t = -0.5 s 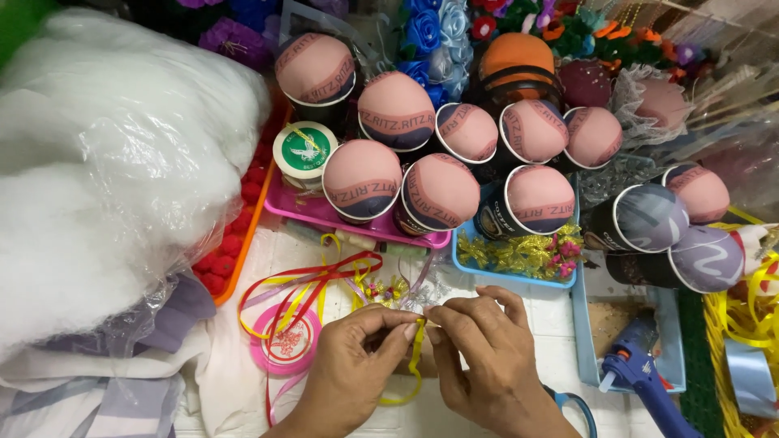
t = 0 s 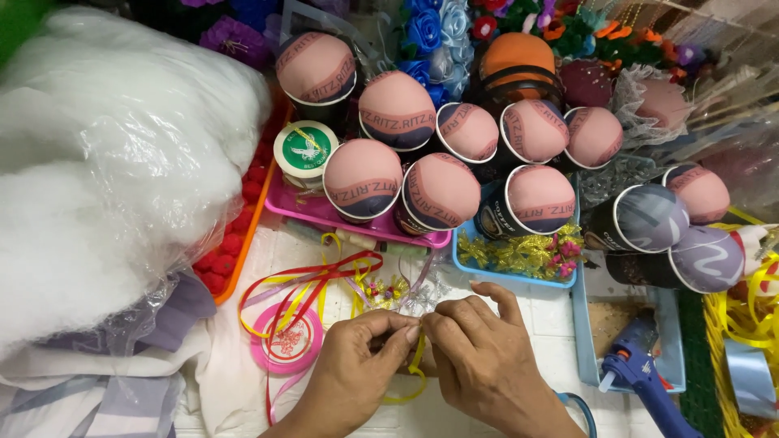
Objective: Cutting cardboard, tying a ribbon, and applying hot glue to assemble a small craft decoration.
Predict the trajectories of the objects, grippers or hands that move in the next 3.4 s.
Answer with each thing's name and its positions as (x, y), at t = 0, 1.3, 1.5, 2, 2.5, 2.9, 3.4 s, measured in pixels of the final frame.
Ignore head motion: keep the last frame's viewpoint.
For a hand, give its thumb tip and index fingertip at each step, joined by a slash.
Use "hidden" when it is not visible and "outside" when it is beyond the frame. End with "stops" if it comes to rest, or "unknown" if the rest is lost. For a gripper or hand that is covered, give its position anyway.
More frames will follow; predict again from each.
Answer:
short yellow ribbon: (417, 354) (416, 350) (416, 346) (416, 343) (422, 338) (420, 348) (417, 352)
left hand: (416, 330)/(427, 329) (410, 334)/(421, 335) stops
right hand: (437, 328)/(428, 322) (438, 334)/(428, 339) (439, 328)/(434, 343) (436, 334)/(427, 334) (442, 330)/(441, 341) (443, 335)/(436, 348) (443, 337)/(431, 346)

